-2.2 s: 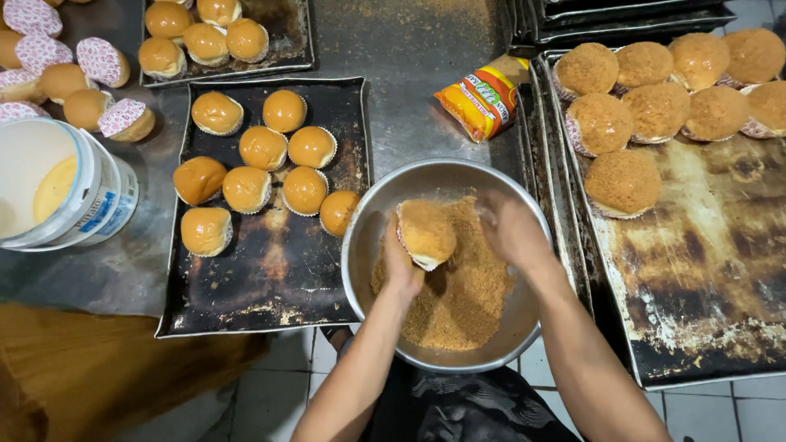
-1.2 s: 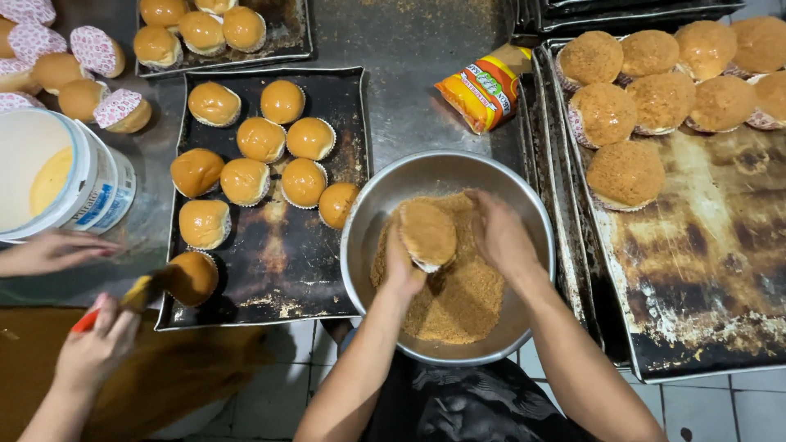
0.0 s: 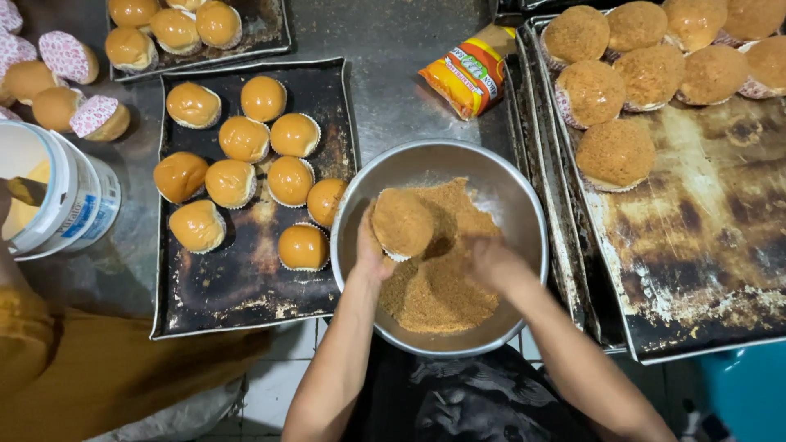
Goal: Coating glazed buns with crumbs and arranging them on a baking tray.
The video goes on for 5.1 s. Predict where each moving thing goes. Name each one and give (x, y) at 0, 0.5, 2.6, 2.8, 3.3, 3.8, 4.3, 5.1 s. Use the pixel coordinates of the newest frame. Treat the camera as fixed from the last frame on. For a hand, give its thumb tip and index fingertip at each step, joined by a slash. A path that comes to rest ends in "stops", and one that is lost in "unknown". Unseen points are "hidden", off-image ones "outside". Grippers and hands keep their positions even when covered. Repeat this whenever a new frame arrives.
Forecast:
round bun in paper liner: (402, 222) (413, 238) hidden hidden hidden (673, 136) stops
round bun in paper liner: (302, 247) (302, 247) (302, 247) (302, 247) (268, 255) (288, 249) (319, 240) (405, 228)
left hand: (375, 204)/(398, 206) (403, 204)/(425, 212) (287, 273)/(225, 250) (319, 282)/(255, 242) (293, 275)/(227, 254) (287, 290)/(231, 235) (265, 254)/(293, 207) (370, 221)/(396, 213)
right hand: (464, 279)/(471, 259) (467, 261)/(458, 246) (603, 171)/(595, 173) (451, 241)/(454, 200) (395, 285)/(399, 271) (404, 280)/(406, 254) (423, 321)/(425, 303) (438, 203)/(430, 191)

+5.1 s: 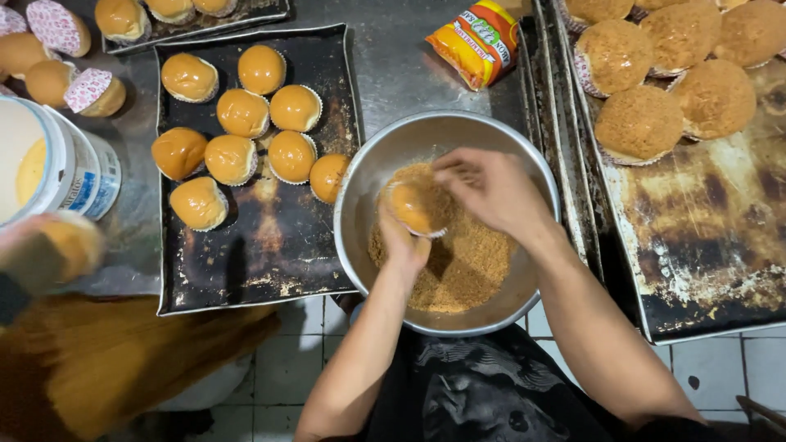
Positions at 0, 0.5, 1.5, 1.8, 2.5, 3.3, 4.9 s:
round bun in paper liner: (418, 203) (403, 201) (411, 210) (417, 215) (426, 225) (444, 205) hidden
left hand: (381, 196)/(408, 187) (365, 200)/(390, 188) (377, 199)/(403, 194) (392, 189)/(418, 191) (399, 203)/(423, 206) (422, 180)/(436, 175) (294, 269)/(227, 248)
right hand: (456, 175)/(447, 162) (450, 298)/(447, 289) (435, 304)/(435, 282) (472, 254)/(460, 238) (464, 293)/(469, 287) (497, 240)/(499, 198) unknown

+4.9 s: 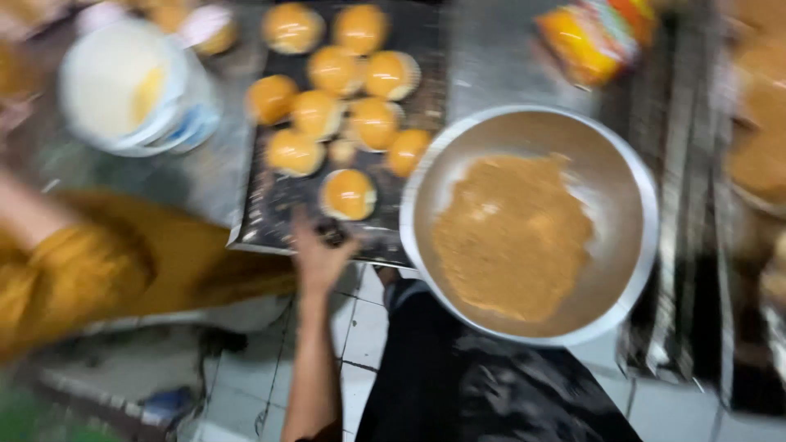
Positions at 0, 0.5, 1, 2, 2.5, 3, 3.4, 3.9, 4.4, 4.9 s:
round bun in paper liner: (348, 194) (357, 193) (376, 204) (494, 195) (485, 193) (490, 184) (502, 188) (480, 181) (498, 205) (466, 190)
left hand: (361, 237)/(307, 203) (372, 212)/(311, 184) (371, 239)/(322, 174) (471, 176)/(495, 178) (455, 158)/(485, 159) (450, 167)/(481, 161) (480, 175)/(506, 172) (447, 168)/(479, 162) (490, 176)/(512, 184) (443, 176)/(471, 171)

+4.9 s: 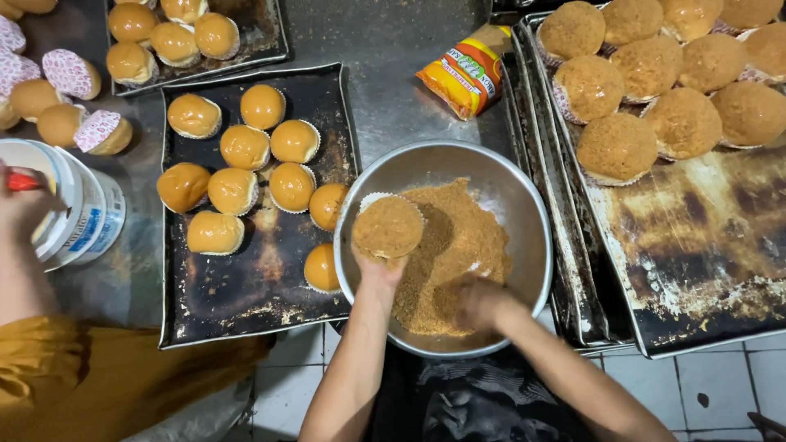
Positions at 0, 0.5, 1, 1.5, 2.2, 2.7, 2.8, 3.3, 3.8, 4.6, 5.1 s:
round bun in paper liner: (387, 227) (414, 225) (425, 243) (453, 228) (458, 216) (780, 111) outside outside hidden hidden hidden
round bun in paper liner: (323, 266) (323, 266) (323, 266) (323, 266) (323, 266) (323, 266) (323, 266) (323, 266) (323, 266) (296, 268) (351, 237)
left hand: (361, 219)/(386, 209) (386, 220)/(411, 213) (393, 216)/(415, 213) (437, 204)/(441, 190) (426, 194)/(435, 183) (404, 228)/(403, 201) (388, 225)/(384, 201) (258, 288)/(238, 274) (339, 304)/(276, 257) (311, 294)/(266, 255) (305, 252)/(334, 227)
right hand: (457, 317)/(464, 298) (464, 249)/(450, 235) (465, 208)/(455, 197) (458, 275)/(483, 176) (458, 261)/(492, 178) (740, 131)/outside outside outside (533, 196)/(518, 152) (425, 243)/(423, 220) (411, 316)/(409, 279)

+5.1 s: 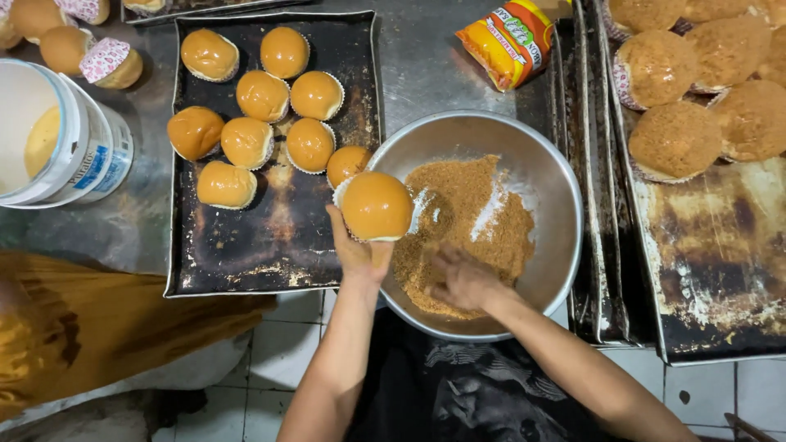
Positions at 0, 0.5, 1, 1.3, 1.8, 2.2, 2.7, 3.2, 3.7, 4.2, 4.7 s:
round bun in paper liner: (375, 206) (423, 202) (449, 203) (425, 193) (432, 190) (447, 203) (436, 210) (451, 218) (413, 199) (428, 198) (422, 182)
left hand: (326, 217)/(357, 194) (385, 193)/(404, 187) (418, 185)/(445, 183) (393, 191)/(416, 182) (398, 186)/(417, 178) (419, 195)/(445, 192) (413, 185)/(443, 190) (442, 185)/(462, 192) (389, 187)/(416, 182) (408, 183)/(425, 180) (434, 188)/(430, 158)
right hand: (429, 294)/(430, 256) (484, 237)/(477, 220) (466, 185)/(457, 170) (495, 213)/(504, 200) (482, 251)/(477, 241) (464, 194)/(452, 178) (459, 309)/(470, 294) (496, 206)/(488, 191) (467, 291)/(474, 284) (507, 231)/(491, 215) (533, 255)/(519, 231)

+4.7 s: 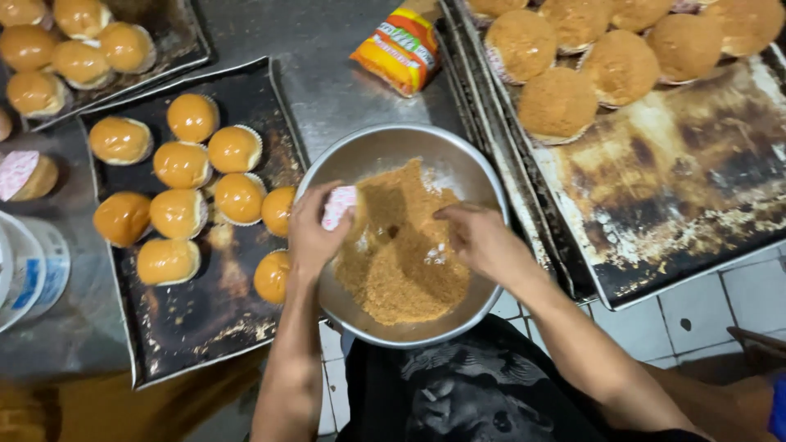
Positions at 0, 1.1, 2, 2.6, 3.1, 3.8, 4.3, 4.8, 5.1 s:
round bun in paper liner: (344, 209) (512, 189) (585, 176) stops
round bun in paper liner: (273, 276) (273, 276) (273, 276) (254, 291) (266, 281) (346, 235) (393, 237) (368, 221) (366, 221)
left hand: (350, 212)/(338, 186) (401, 179)/(402, 180) (292, 320)/(226, 290) (278, 304)/(200, 300) (262, 311)/(229, 279) (293, 232)/(322, 207) (355, 222)/(380, 210) (330, 231)/(350, 216) (326, 227)/(345, 212)
right hand: (453, 250)/(436, 231) (514, 229)/(568, 154) (489, 198)/(464, 181) (353, 264)/(343, 245) (386, 237)/(388, 206) (422, 267)/(423, 257) (387, 214)/(372, 205) (415, 303)/(415, 272) (416, 275)/(412, 260)

